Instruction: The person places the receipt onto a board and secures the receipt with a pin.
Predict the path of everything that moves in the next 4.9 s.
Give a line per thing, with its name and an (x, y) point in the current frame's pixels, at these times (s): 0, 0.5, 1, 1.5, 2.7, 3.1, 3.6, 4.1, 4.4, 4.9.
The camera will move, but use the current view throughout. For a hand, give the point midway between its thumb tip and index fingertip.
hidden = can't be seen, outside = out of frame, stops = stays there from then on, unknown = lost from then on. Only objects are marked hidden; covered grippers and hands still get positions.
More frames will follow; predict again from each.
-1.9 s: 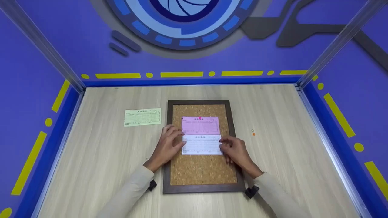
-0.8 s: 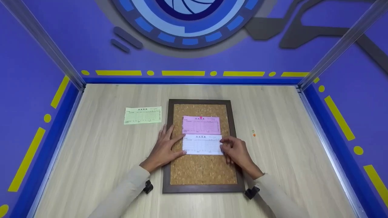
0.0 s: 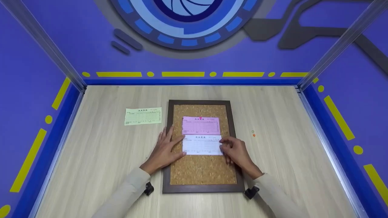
right hand: (222, 147) (222, 146) (232, 141) (246, 133) (254, 135) (256, 137) stops

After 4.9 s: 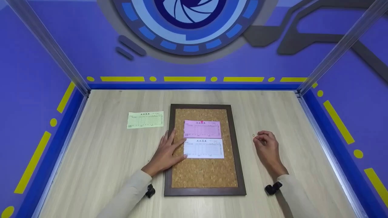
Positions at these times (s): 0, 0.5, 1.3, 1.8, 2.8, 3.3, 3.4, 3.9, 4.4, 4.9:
orange push pin: (255, 138) (250, 140) (241, 135) (235, 137) (221, 138) (214, 139) (212, 139) (206, 140) (204, 140) (202, 139)
right hand: (256, 142) (254, 140) (243, 138) (236, 140) (223, 141) (216, 141) (215, 142) (209, 143) (207, 141) (205, 141)

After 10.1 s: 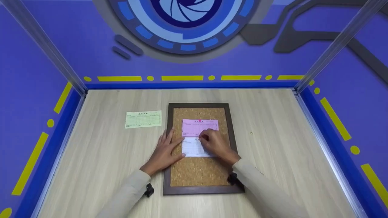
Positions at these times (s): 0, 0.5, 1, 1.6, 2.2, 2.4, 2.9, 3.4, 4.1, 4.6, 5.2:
left hand: (187, 148) (187, 148) (187, 148) (187, 148) (187, 147) (187, 148) (184, 146) (175, 138) (153, 127) (146, 123) (135, 119)
right hand: (203, 141) (207, 140) (218, 137) (227, 136) (232, 137) stops

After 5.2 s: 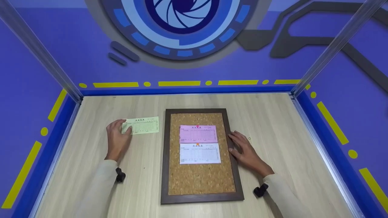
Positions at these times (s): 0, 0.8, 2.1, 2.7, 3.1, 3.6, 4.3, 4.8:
left hand: (132, 126) (127, 124) (123, 125) (120, 126) (120, 128) (122, 129) stops

